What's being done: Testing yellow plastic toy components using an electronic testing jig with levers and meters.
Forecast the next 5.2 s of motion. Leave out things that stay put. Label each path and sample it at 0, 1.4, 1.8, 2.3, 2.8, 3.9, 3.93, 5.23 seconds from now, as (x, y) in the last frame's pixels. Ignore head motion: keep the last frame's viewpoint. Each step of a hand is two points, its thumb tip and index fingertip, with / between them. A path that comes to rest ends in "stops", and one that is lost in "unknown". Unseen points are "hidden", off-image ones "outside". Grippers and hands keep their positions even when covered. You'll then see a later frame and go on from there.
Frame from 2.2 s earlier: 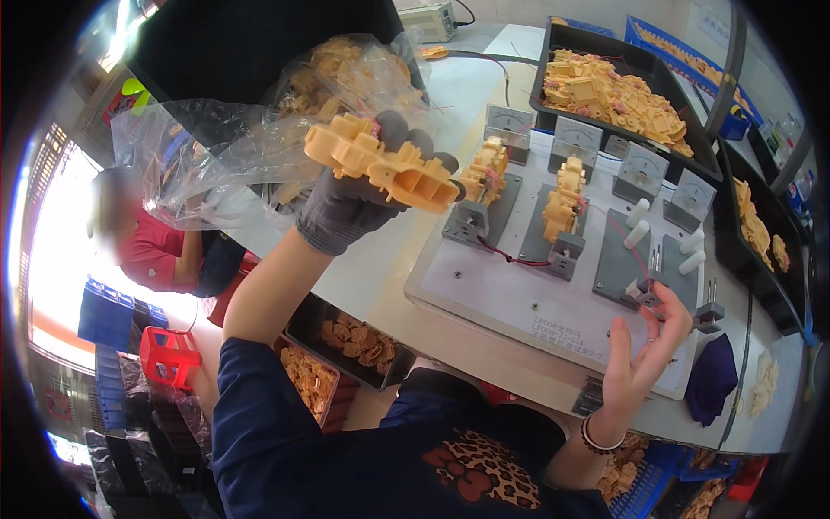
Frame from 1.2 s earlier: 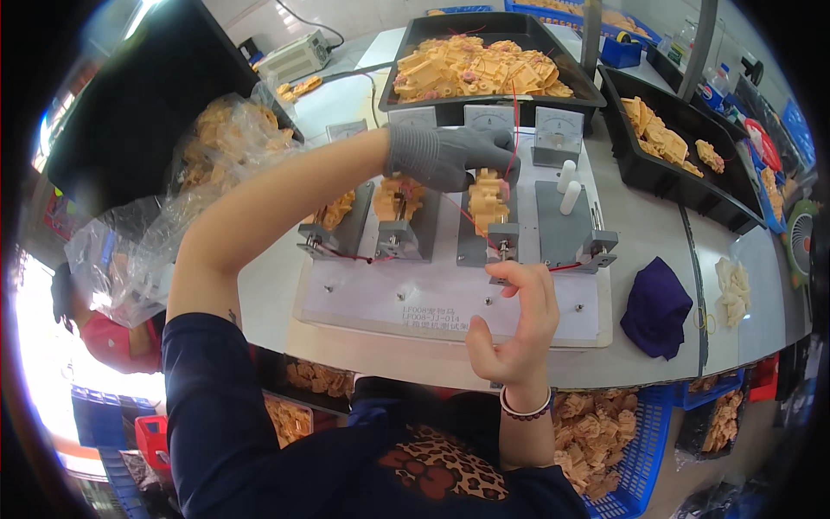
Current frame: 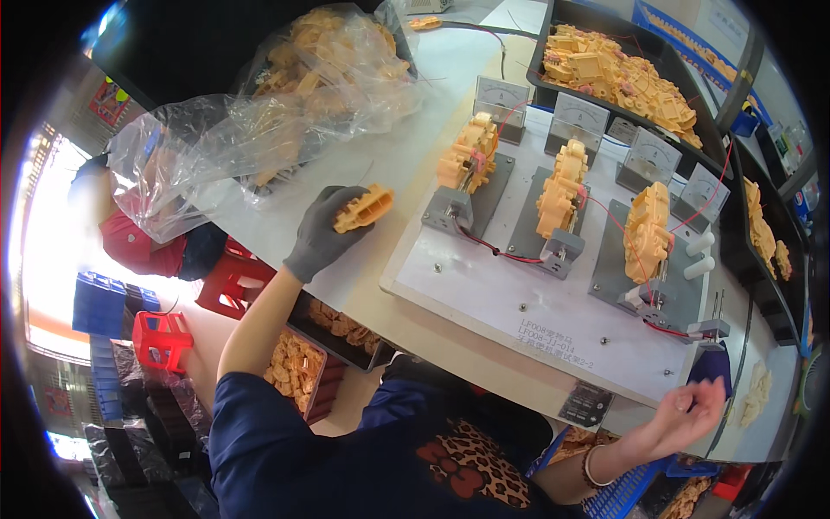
yellow plastic toy gearbox: (363, 209) (696, 298) (708, 271) stops
gray metal jig lever: (711, 343) (703, 366) (708, 345) stops
left hand: (368, 226)/(362, 189) (682, 290)/(721, 294) (535, 307)/(559, 304) (423, 257)/(411, 261) (508, 302)/(503, 299) (427, 252)/(416, 245) (428, 254)/(417, 246) (436, 252)/(416, 240)
right hand: (678, 396)/(718, 381) (670, 373)/(702, 353) (662, 371)/(673, 367) (643, 373)/(653, 372) (591, 345)/(604, 347) (594, 341)/(613, 339) (591, 339)/(611, 337) (586, 335)/(602, 333)

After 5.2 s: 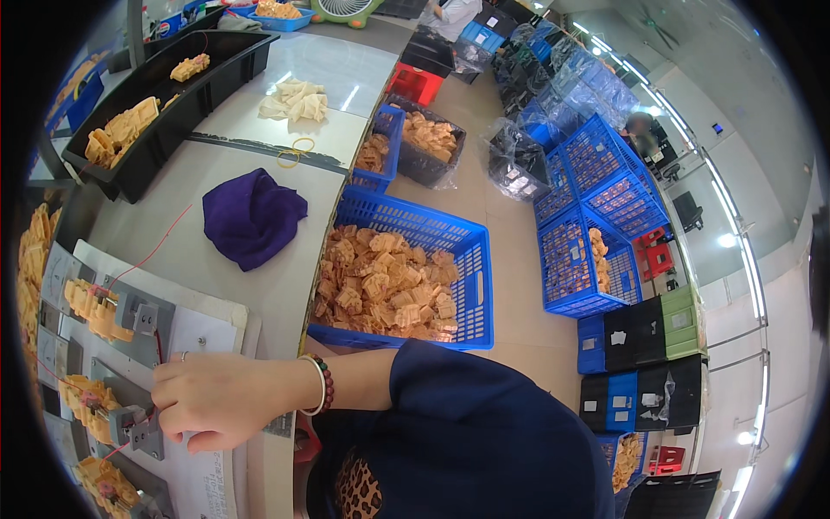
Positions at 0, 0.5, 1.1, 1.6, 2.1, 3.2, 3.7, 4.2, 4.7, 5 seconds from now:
left hand: outside outside (197, 513)/(193, 515) outside outside (204, 514)/(195, 514) outside outside outside outside
right hand: (201, 451)/(192, 436) (202, 452)/(194, 436) (197, 387)/(196, 361) (199, 351)/(203, 328) (204, 465)/(200, 447) (201, 400)/(196, 395) (217, 342)/(208, 339) (208, 484)/(198, 477) stops

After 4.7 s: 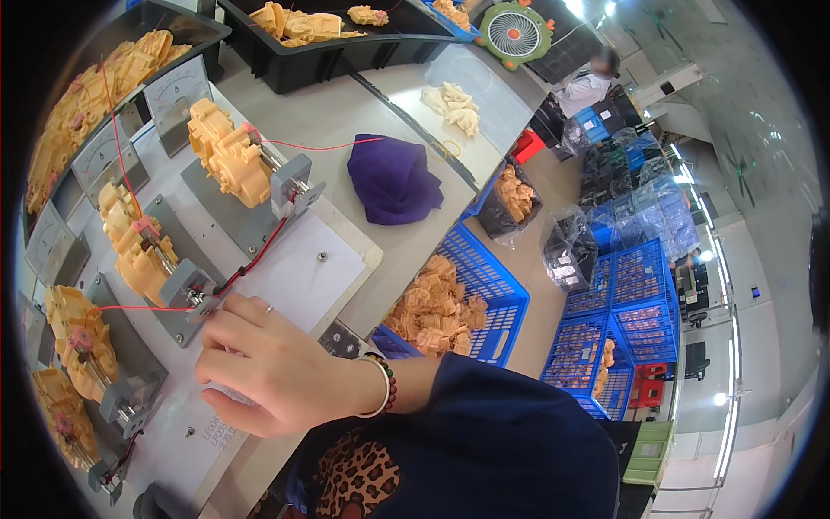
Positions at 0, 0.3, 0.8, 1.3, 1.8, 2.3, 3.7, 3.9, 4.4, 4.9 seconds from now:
left hand: (152, 484)/(150, 492) (153, 488)/(151, 492) (148, 483)/(144, 486) (146, 484)/(143, 486) (152, 483)/(146, 486) (181, 437)/(170, 429) (176, 439)/(169, 429) (176, 440)/(169, 430) (185, 447)/(178, 436) (187, 449)/(177, 433)
right hand: (217, 392)/(218, 380) (219, 392)/(220, 380) (221, 393)/(222, 380) (229, 382)/(229, 368) (240, 353)/(238, 349) (244, 353)/(245, 351) (249, 352)/(250, 344) (249, 352)/(249, 344) (255, 355)/(256, 352) (254, 355)/(256, 349)

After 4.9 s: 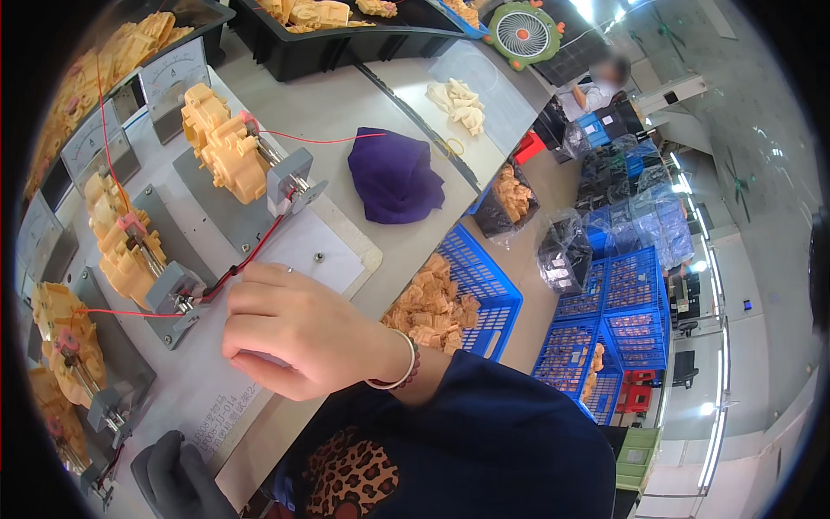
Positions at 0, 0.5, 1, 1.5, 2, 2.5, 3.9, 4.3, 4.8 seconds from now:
right hand: (243, 360)/(245, 355) (234, 357)/(235, 351) (235, 358)/(235, 351) (267, 327)/(260, 318) (239, 368)/(238, 351) (248, 355)/(246, 344) (322, 256)/(322, 247) (320, 256)/(317, 246) (320, 253)/(319, 253)

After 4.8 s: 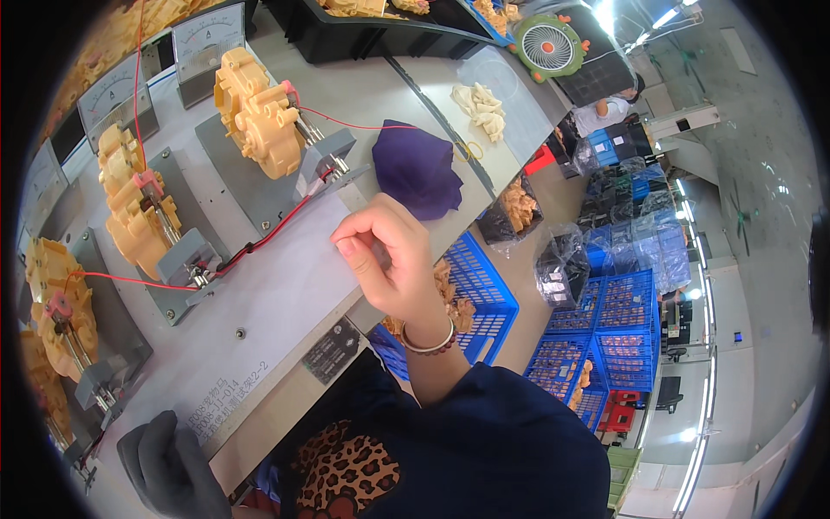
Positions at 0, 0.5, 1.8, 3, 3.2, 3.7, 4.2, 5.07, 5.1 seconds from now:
yellow plastic toy gearbox: (139, 202) (139, 202) (139, 202) (104, 154) (88, 152) (226, 498) hidden hidden hidden
gray metal jig lever: (205, 276) (205, 276) (205, 276) (228, 270) (246, 243) (211, 274) stops
left hand: (169, 434)/(159, 416) (167, 436)/(157, 418) (170, 436)/(159, 416) (170, 228)/(171, 151) (104, 378)/(91, 329) (226, 503)/(226, 497) (182, 503)/(161, 505) (133, 484)/(125, 474) (132, 482)/(124, 473)
right hand: (340, 239)/(339, 239) (313, 283)/(314, 273) (244, 339)/(242, 331) (232, 342)/(208, 278) (244, 310)/(227, 226) (360, 277)/(359, 213) (196, 422)/(175, 415) (187, 426)/(180, 410) (187, 426)/(178, 410)

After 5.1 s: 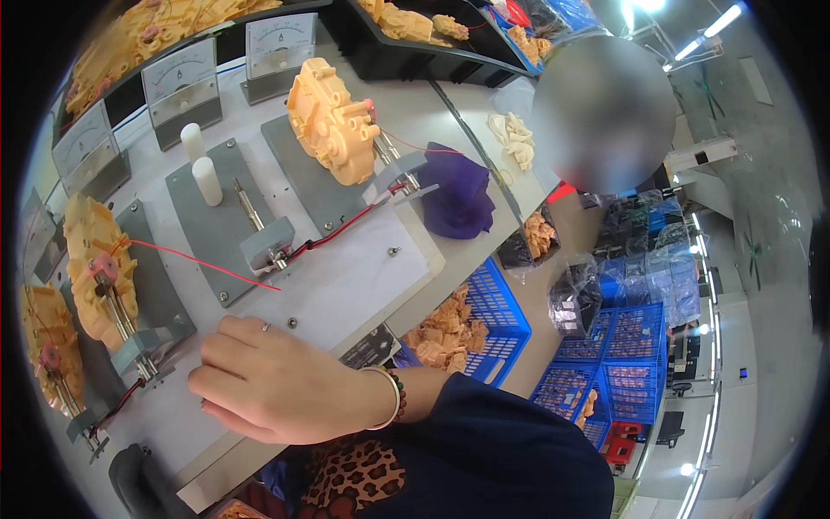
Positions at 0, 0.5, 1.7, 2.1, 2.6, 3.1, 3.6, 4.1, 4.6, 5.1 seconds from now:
yellow plastic toy gearbox: (52, 346) (52, 346) (52, 346) (52, 346) (52, 346) (52, 346) (48, 358) (230, 510) hidden hidden
gray metal jig lever: (96, 446) (96, 446) (96, 446) (96, 446) (96, 446) (96, 446) (111, 448) (101, 423) stops
gray metal jig lever: (153, 374) (153, 374) (153, 374) (153, 374) (153, 374) (153, 374) (153, 374) (153, 374) (184, 382) (162, 345)
left hand: (136, 459)/(129, 448) (131, 445)/(117, 431) (138, 446)/(139, 447) (139, 457)/(131, 448) (133, 448)/(124, 437) (161, 447)/(142, 438) (54, 378)/(40, 341) outside/(222, 517) outside unknown
right hand: (219, 408)/(216, 390) (216, 412)/(212, 395) (214, 418)/(210, 399) (215, 417)/(213, 398) (208, 447)/(198, 437) (175, 486)/(103, 441) (185, 483)/(109, 461) (287, 397)/(252, 370) (226, 415)/(182, 366) (225, 417)/(168, 346)

